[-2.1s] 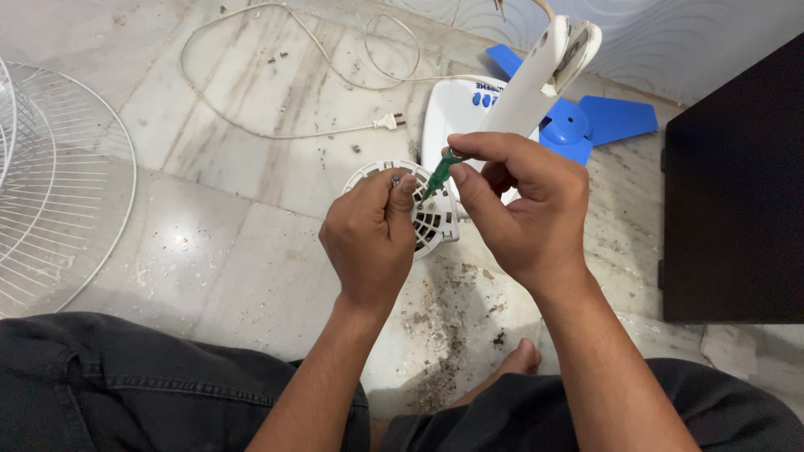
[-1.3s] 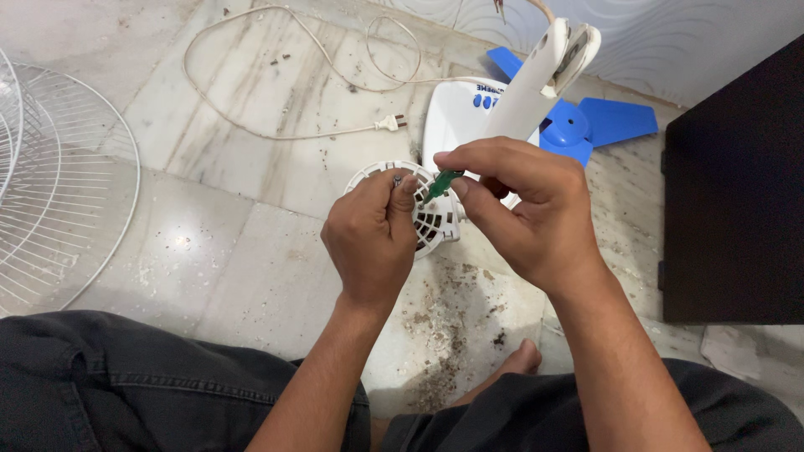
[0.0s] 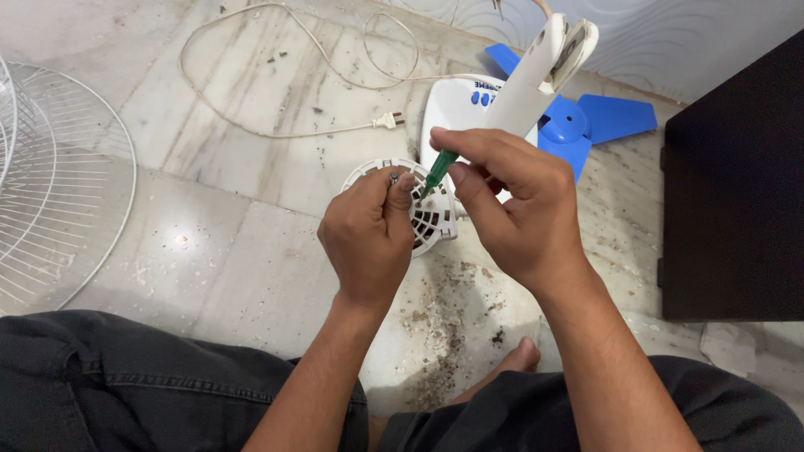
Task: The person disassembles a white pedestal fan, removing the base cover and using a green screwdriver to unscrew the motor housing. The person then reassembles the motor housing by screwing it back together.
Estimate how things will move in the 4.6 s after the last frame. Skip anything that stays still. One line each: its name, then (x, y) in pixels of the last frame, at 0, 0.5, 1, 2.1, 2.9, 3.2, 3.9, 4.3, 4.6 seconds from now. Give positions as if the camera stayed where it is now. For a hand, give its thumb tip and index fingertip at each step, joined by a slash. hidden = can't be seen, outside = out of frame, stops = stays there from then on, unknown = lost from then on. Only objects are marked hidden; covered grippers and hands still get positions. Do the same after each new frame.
right hand: (454, 169)/(439, 134) (451, 171)/(448, 139) (438, 175)/(456, 154) (446, 177)/(455, 153) (452, 169)/(457, 140) (446, 171)/(443, 142) (460, 169)/(439, 139) (459, 168)/(443, 147) (460, 168)/(445, 147)

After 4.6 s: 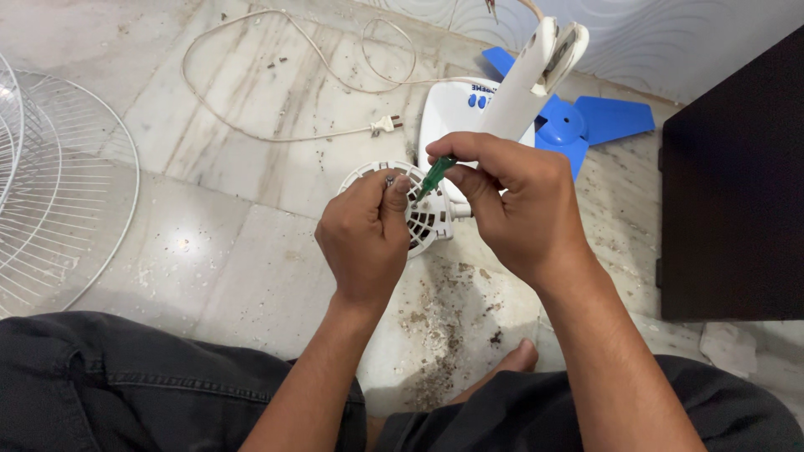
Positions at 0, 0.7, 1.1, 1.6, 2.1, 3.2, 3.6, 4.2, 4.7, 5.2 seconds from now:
right hand: (454, 170)/(439, 149) (438, 179)/(451, 159) (453, 177)/(438, 144) (448, 172)/(440, 153) (445, 175)/(442, 151) (448, 171)/(439, 148) (444, 173)/(435, 149) (434, 184)/(447, 161) (442, 186)/(426, 153) (440, 185)/(437, 172)

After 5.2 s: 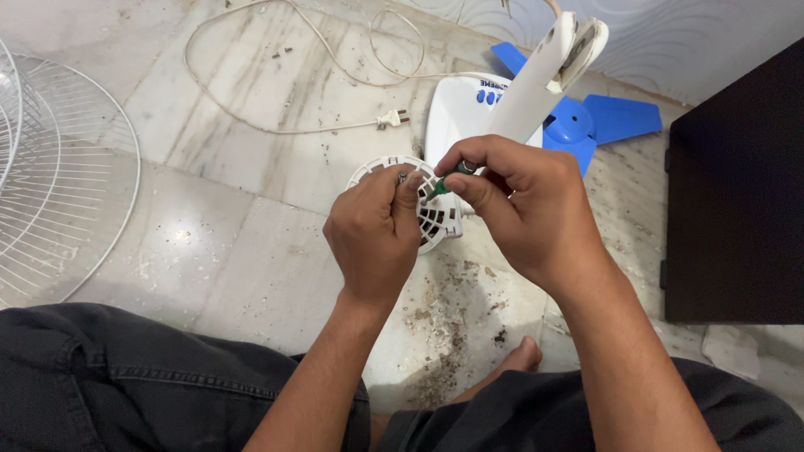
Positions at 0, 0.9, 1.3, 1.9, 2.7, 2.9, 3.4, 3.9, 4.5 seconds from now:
right hand: (452, 181)/(449, 168) (454, 181)/(443, 158) (453, 175)/(441, 153) (442, 178)/(448, 162) (452, 176)/(446, 157) (452, 173)/(449, 158) (457, 177)/(447, 150) (453, 164)/(457, 151) (459, 162)/(464, 149)

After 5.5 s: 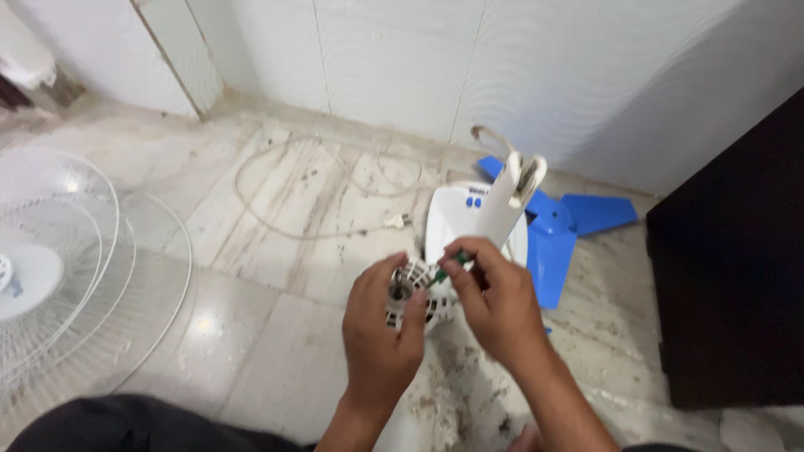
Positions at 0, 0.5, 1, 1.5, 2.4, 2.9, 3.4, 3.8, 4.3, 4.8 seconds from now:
green screwdriver: (442, 272) (443, 281) (441, 278) (443, 288) (454, 254) (447, 273) (437, 277) (434, 280) (431, 282) (420, 284)
left hand: (418, 292)/(400, 258) outside/(556, 347) outside/(554, 311) outside/(577, 357) outside/(555, 318) (410, 302)/(401, 277) (400, 286)/(402, 282) stops
right hand: (448, 267)/(451, 255) (453, 270)/(454, 259) (453, 270)/(454, 259) (454, 275)/(456, 267) (464, 242)/(467, 231) (459, 266)/(458, 252) (450, 268)/(444, 250) (447, 272)/(439, 252) (445, 276)/(435, 258) (429, 283)/(416, 260)

